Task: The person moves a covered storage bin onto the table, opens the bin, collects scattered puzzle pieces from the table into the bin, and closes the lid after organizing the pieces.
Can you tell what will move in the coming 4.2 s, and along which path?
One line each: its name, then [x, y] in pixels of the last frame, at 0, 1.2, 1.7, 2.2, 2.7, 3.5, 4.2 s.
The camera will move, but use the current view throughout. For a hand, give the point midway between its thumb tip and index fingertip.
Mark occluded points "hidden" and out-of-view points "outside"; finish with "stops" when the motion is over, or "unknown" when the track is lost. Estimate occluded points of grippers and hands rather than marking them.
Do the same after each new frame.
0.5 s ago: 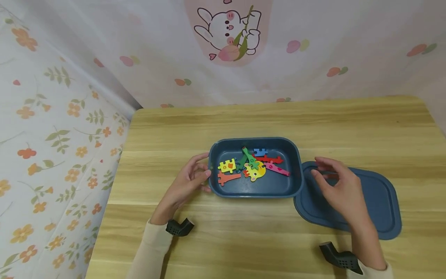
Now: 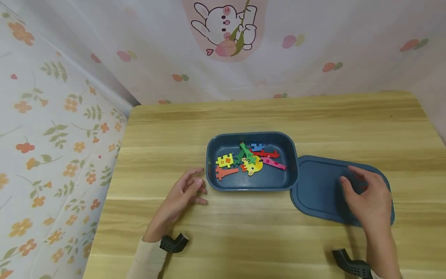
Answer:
blue plastic bin lid: [341, 191] [346, 197] [353, 201] [362, 180] [317, 166] [275, 159] [253, 158]
left hand: [205, 175] [210, 165] [209, 164] [209, 162] [210, 161] stops
right hand: [351, 174] [406, 199] [417, 192] [422, 177] [367, 154] [321, 145] [298, 145]

